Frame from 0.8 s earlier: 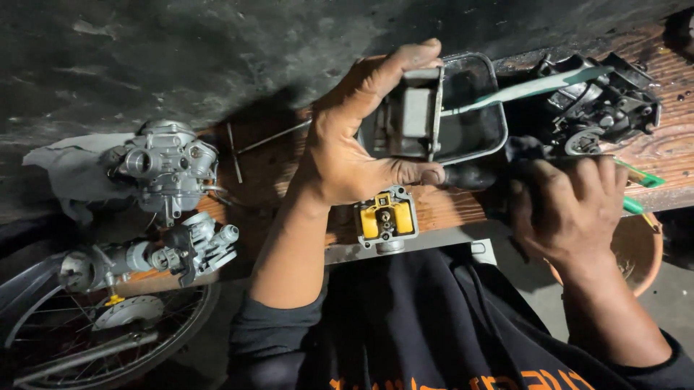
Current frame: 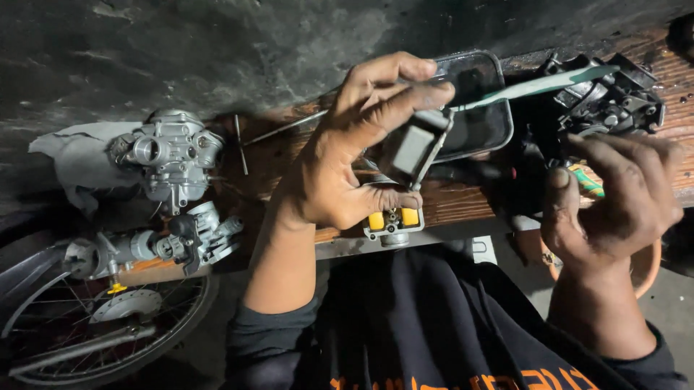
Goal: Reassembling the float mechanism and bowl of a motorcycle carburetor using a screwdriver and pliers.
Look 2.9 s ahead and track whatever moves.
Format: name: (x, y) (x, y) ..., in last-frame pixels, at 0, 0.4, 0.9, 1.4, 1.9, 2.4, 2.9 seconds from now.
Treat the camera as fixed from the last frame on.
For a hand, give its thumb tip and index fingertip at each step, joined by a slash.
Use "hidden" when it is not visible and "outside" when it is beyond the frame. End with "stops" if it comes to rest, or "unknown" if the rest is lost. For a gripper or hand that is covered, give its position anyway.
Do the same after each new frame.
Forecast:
gray metal carburetor float bowl: (412, 147) (404, 172) (380, 185) (406, 190) (394, 211) stops
left hand: (421, 203)/(441, 96) (420, 215)/(422, 118) (431, 230)/(363, 127) (415, 281)/(365, 146) (374, 256)/(363, 178) (374, 242)/(362, 176) (376, 246)/(362, 179)
right hand: (563, 171)/(570, 146) (465, 197)/(471, 131) (408, 239)/(435, 180) (421, 228)/(435, 145) (403, 249)/(410, 176) (398, 243)/(406, 176) (395, 244)/(406, 176)

